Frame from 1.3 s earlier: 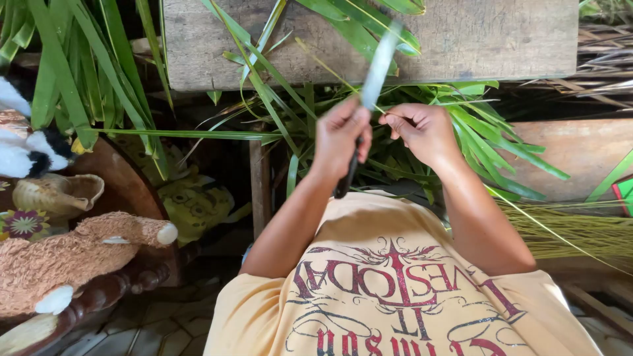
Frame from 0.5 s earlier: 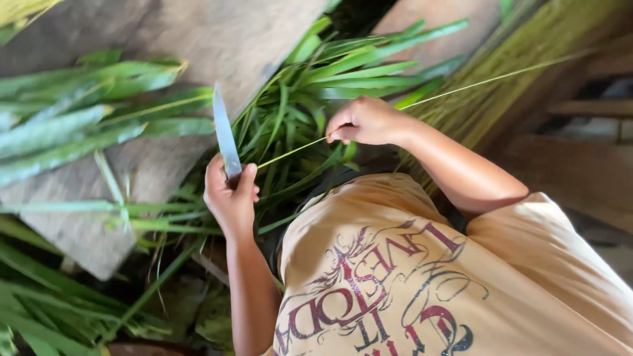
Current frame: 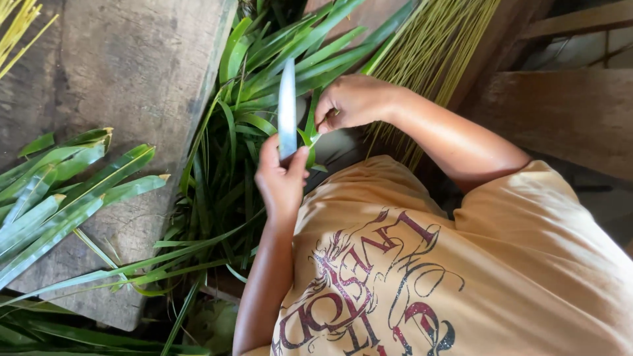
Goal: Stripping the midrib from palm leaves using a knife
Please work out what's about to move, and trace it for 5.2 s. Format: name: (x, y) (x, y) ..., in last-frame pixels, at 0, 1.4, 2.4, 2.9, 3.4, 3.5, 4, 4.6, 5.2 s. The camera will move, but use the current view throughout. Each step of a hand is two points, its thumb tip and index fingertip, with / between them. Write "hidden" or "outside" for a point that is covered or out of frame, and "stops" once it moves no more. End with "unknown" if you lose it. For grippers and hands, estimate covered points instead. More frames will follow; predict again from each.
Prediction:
kitchen knife with black handle: (288, 146) (313, 147) (152, 269) (153, 275) (158, 258) (161, 255) (164, 257) (152, 265) (145, 270)
thin yellow-green palm midrib: (351, 89) (373, 67) hidden hidden hidden hidden hidden hidden hidden
long palm leaflet with midrib: hidden hidden hidden (64, 211) (111, 247) (108, 253) (113, 257) (114, 267) (119, 277)
left hand: (303, 149)/(285, 135) (324, 152)/(312, 138) (158, 266)/(159, 265) (153, 276)/(155, 265) (163, 265)/(135, 254) (167, 261)/(139, 252) (175, 265)/(152, 258) (162, 265)/(136, 270) (153, 270)/(133, 274)
right hand: (318, 132)/(315, 129) (385, 117)/(385, 115) (120, 180)/(79, 181) (93, 198)/(51, 205) (156, 235)/(164, 236) (159, 234)/(168, 233) (166, 248)/(176, 250) (166, 241)/(158, 244) (173, 220)/(169, 225)

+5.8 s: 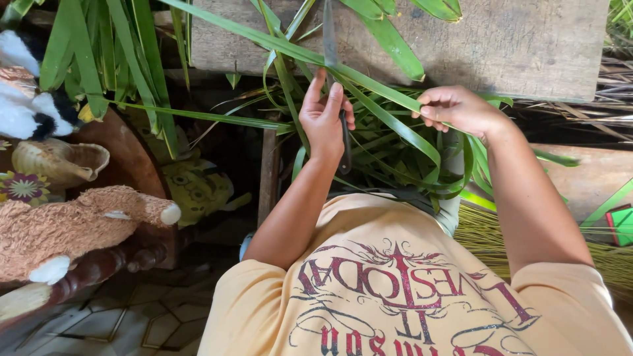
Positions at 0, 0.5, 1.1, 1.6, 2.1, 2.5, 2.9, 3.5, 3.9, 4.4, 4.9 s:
kitchen knife with black handle: (333, 79) (320, 76) (326, 78) (352, 91) (344, 94) (331, 98) (305, 78) (368, 94) (388, 107) (384, 103) (372, 90)
long palm leaflet with midrib: (312, 57) (302, 56) (319, 63) (333, 55) (335, 51) (354, 45) (330, 75) (339, 50) (357, 59) (363, 49) (349, 48)
left hand: (337, 87)/(321, 68) (327, 82)/(311, 63) (331, 81)/(322, 61) (354, 97)/(340, 64) (349, 94)/(337, 67) (335, 101)/(307, 70) (306, 81)/(293, 59) (370, 99)/(362, 68) (389, 108)/(384, 80) (385, 107)/(380, 84) (373, 99)/(365, 73)
right hand: (421, 113)/(415, 109) (413, 107)/(409, 111) (376, 91)/(367, 97) (358, 76)/(355, 81) (352, 78)/(357, 91) (353, 83)/(359, 78) (389, 110)/(385, 109) (397, 103)/(397, 110) (396, 95)/(401, 106) (395, 100)/(392, 115) (391, 90)/(381, 93)

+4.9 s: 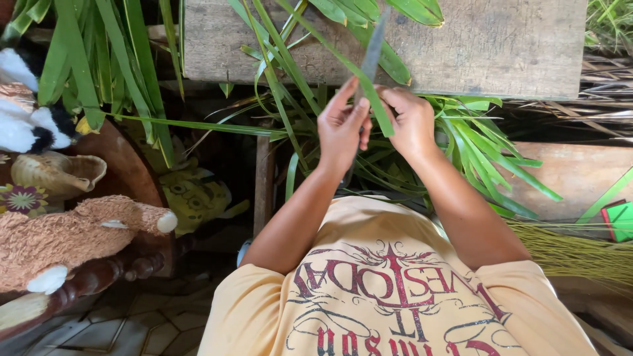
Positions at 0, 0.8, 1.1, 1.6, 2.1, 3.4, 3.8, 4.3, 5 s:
kitchen knife with black handle: (361, 94) (346, 87) (357, 88) (339, 84) (343, 86) (362, 91) (343, 85) (369, 98) (386, 119)
long palm leaflet with midrib: (336, 54) (322, 51) (338, 56) (336, 68) (360, 63) (329, 51) (324, 63) (339, 59) (341, 58)
left hand: (362, 103)/(353, 78) (346, 95)/(332, 71) (359, 99)/(346, 75) (342, 88)/(327, 66) (345, 91)/(321, 61) (361, 100)/(354, 73) (349, 93)/(335, 64) (370, 106)/(370, 88) (387, 124)/(381, 99)
right hand: (379, 94)/(370, 97) (383, 99)/(373, 96) (378, 93)/(368, 84) (378, 108)/(353, 82) (380, 101)/(378, 59) (385, 115)/(377, 103) (390, 117)/(383, 102) (390, 116)/(390, 123) (393, 105)/(394, 111)

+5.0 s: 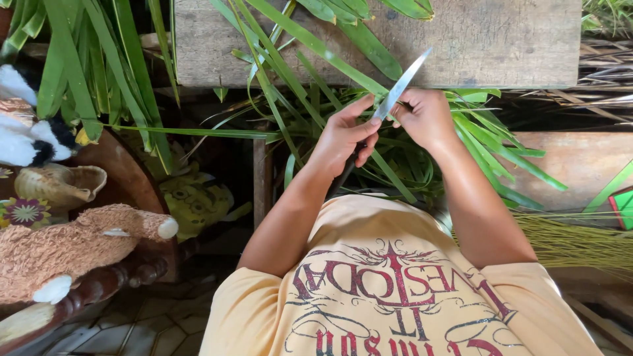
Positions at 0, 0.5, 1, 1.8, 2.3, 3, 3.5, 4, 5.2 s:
kitchen knife with black handle: (379, 117) (365, 102) (353, 92) (312, 78) (326, 78) (320, 77) (339, 83) (329, 80) (359, 90)
long palm leaflet with midrib: (331, 57) (330, 66) (332, 49) (293, 59) (305, 63) (309, 61) (319, 51) (310, 54) (442, 85)
left hand: (380, 121)/(373, 97) (366, 110)/(363, 94) (354, 100)/(346, 79) (313, 81)/(302, 64) (332, 86)/(321, 69) (325, 81)/(311, 59) (339, 89)/(329, 62) (334, 88)/(319, 60) (361, 96)/(360, 76)
right hand: (386, 102)/(387, 108) (378, 106)/(380, 114) (374, 101)/(369, 103) (384, 104)/(373, 99) (378, 102)/(371, 90) (392, 106)/(387, 101) (397, 104)/(389, 109) (397, 113)/(391, 116) (465, 84)/(445, 82)

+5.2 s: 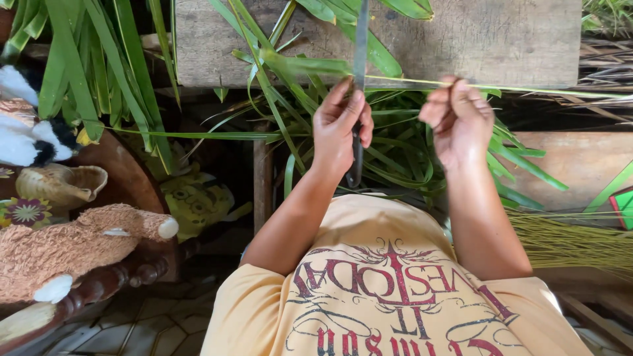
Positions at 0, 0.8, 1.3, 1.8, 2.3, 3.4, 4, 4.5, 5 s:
kitchen knife with black handle: (358, 89) (362, 93) (336, 86) (329, 82) (380, 112) (321, 86) (341, 99) (367, 121) (410, 152)
long palm leaflet with midrib: (440, 84) (433, 131) (449, 142) (449, 136) (449, 146) (449, 148) (460, 146) (492, 158) (513, 191)
left hand: (360, 95)/(359, 75) (360, 103)/(361, 85) (339, 89)/(307, 56) (328, 86)/(309, 59) (382, 117)/(382, 89) (323, 93)/(307, 76) (343, 107)/(319, 80) (380, 126)/(379, 98) (413, 158)/(425, 135)
right hand: (463, 83)/(444, 81) (391, 102)/(385, 105) (401, 113)/(397, 119) (405, 107)/(400, 107) (395, 103)/(392, 108) (395, 120)/(390, 121) (412, 103)/(406, 106) (419, 138)/(411, 139) (469, 174)/(462, 173)

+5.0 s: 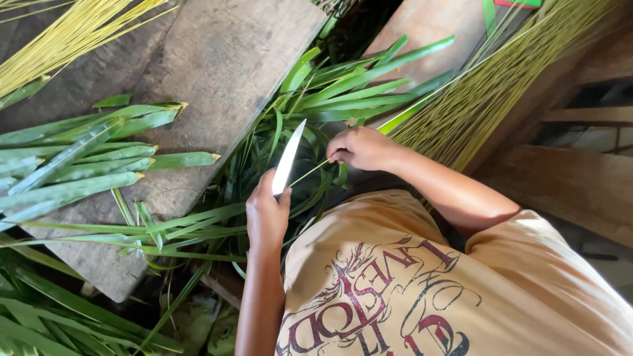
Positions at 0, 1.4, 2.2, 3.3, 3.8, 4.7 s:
kitchen knife with black handle: (279, 190) (390, 144) (255, 165) (160, 242) (152, 222) (161, 229)
long palm leaflet with midrib: (376, 131) (448, 105) hidden hidden hidden hidden
bunch of green palm leaflets: (69, 158) (69, 158) (69, 158) hidden (90, 156) (41, 186)
broad green palm leaflet: (178, 160) (178, 160) (178, 160) (178, 160) (127, 170) (103, 175)
left hand: (287, 190)/(275, 169) (405, 151)/(397, 143) (259, 165)/(259, 154) (163, 240)/(165, 236) (147, 218)/(151, 216) (160, 227)/(160, 222)
right hand: (333, 157)/(328, 161) (408, 154)/(411, 148) (281, 161)/(273, 152) unknown

